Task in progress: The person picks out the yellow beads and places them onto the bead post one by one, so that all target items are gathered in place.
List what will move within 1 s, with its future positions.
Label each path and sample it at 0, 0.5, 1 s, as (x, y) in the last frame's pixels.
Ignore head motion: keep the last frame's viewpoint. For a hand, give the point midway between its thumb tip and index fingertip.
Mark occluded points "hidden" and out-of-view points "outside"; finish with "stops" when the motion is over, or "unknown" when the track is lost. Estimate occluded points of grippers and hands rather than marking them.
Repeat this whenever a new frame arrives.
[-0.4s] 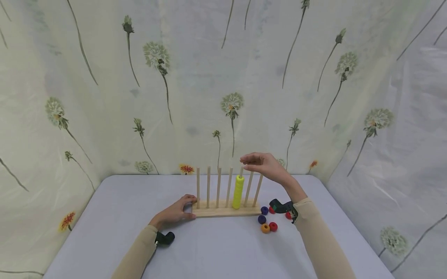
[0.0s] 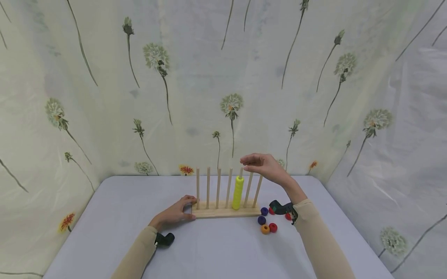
right hand: (251, 164) (253, 166) (256, 175)

